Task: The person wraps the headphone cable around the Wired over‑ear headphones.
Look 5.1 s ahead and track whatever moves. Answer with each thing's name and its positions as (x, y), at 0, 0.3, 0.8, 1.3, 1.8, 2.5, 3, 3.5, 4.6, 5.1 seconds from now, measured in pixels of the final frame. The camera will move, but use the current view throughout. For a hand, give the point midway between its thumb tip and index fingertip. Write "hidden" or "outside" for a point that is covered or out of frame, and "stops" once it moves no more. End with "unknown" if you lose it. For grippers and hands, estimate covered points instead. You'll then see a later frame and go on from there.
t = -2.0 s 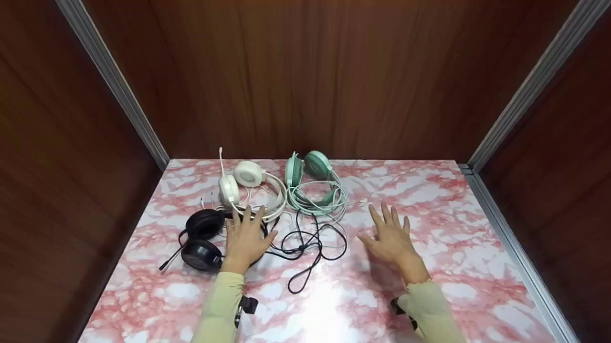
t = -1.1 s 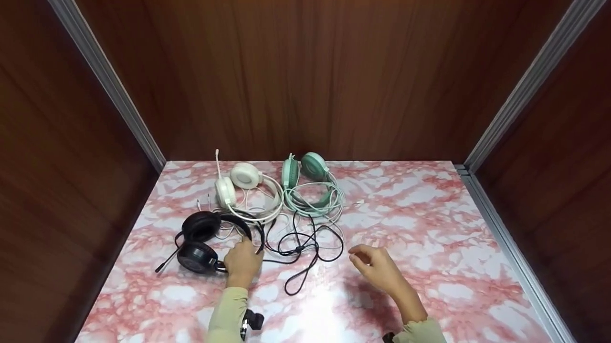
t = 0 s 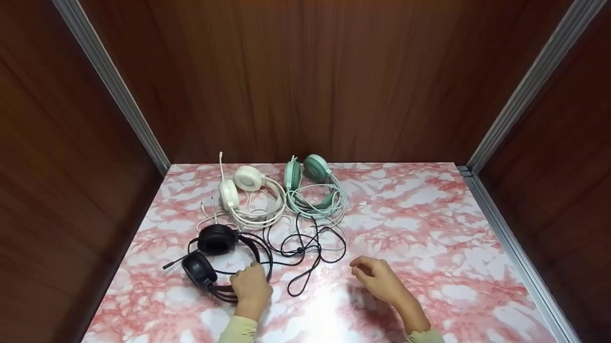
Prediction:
black over-ear headphones: (222, 261) (220, 257) (218, 249) (220, 240) (251, 249) (297, 238) (303, 218) (308, 213) (283, 208) (233, 210)
left hand: (264, 272) (261, 261) (247, 244) (232, 240) (236, 239) (255, 235) (261, 231) (268, 231) (251, 225) (208, 224)
right hand: (354, 265) (356, 267) (358, 269) (359, 269) (356, 268) (351, 258) (336, 238) (337, 229) (322, 254) (358, 261)

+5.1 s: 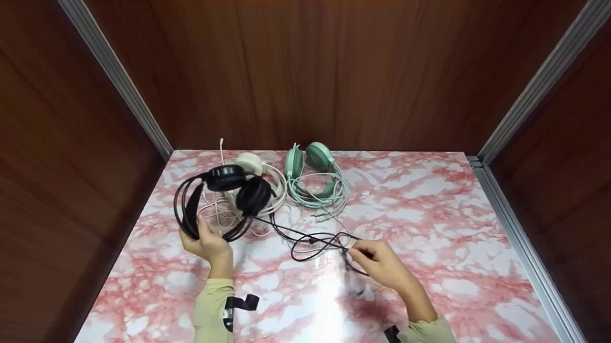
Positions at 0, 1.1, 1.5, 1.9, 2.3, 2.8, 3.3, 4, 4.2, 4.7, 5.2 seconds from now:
black over-ear headphones: (227, 199) (279, 248) (307, 257) (298, 194) (260, 194) (250, 193) (248, 200) (260, 226) (269, 244) (302, 244) (280, 186)
left hand: (204, 212) (267, 223) (260, 226) (247, 206) (227, 207) (231, 201) (237, 208) (246, 216) (251, 221) (246, 220) (238, 202)
right hand: (355, 253) (383, 197) (371, 191) (338, 230) (347, 256) (348, 257) (371, 241) (387, 202) (387, 194) (380, 196) (331, 240)

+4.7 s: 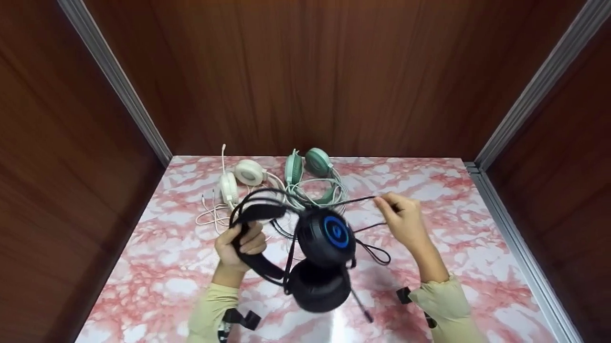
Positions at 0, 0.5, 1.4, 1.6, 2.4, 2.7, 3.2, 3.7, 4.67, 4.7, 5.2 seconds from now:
black over-ear headphones: (304, 250) (281, 192) (223, 187) (205, 187) (228, 174) (247, 170) (203, 170) (215, 184) (306, 260) (308, 258) (293, 199)
left hand: (248, 225) (239, 207) (196, 208) (180, 208) (190, 204) (192, 205) (179, 192) (198, 200) (269, 222) (266, 221) (247, 209)
right hand: (381, 201) (332, 246) (379, 250) (391, 242) (291, 234) (279, 237) (358, 252) (382, 251) (383, 200) (380, 202) (330, 241)

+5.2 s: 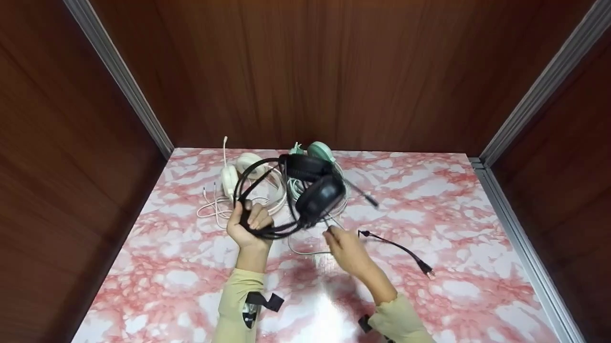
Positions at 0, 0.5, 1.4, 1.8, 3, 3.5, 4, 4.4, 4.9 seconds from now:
black over-ear headphones: (294, 193) (238, 182) (220, 185) (239, 191) (308, 245) (304, 203) (311, 217) (315, 222) (339, 218)
left hand: (248, 203) (208, 202) (195, 200) (218, 199) (259, 215) (262, 213) (281, 222) (294, 235) (315, 236)
right hand: (331, 235) (344, 262) (360, 261) (364, 261) (349, 220) (330, 238) (336, 241) (343, 231) (367, 222)

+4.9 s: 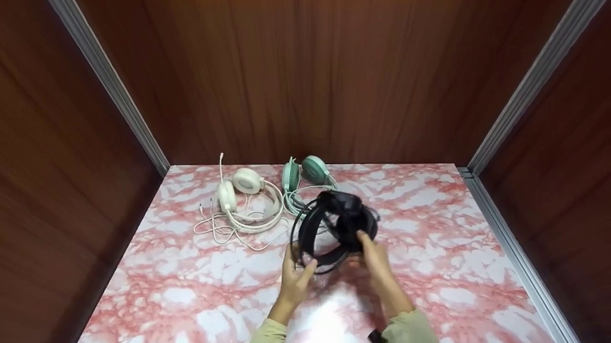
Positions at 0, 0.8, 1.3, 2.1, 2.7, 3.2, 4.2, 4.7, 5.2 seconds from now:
black over-ear headphones: (335, 229) (397, 192) (401, 196) (402, 203) stops
white over-ear headphones: (250, 199) (250, 199) (250, 199) (250, 199) (250, 199) (250, 199) (249, 200) (244, 200) (251, 217)
left hand: (313, 247) (313, 265) (317, 276) (309, 270) (258, 256) (269, 254) (273, 223) (259, 205) (255, 211)
right hand: (363, 232) (424, 191) (429, 194) (431, 198) (417, 217) (354, 255) (301, 250) (306, 254) (318, 262)

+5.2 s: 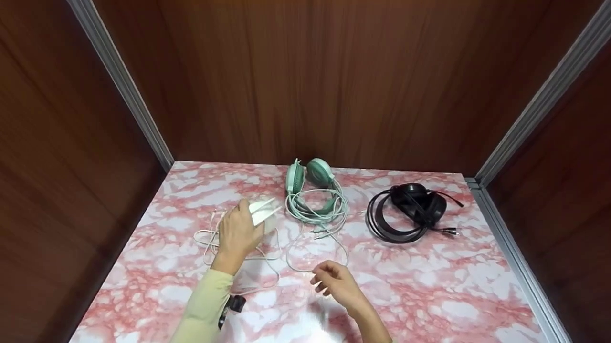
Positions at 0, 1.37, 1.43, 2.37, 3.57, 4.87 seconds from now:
white over-ear headphones: (254, 219) (307, 217) (307, 215) (304, 213) (287, 225) (310, 259)
left hand: (258, 212) (269, 225) (269, 225) (266, 221) (248, 220) (289, 232)
right hand: (319, 268) (338, 246) (333, 250) (342, 268) (374, 236) (386, 213)

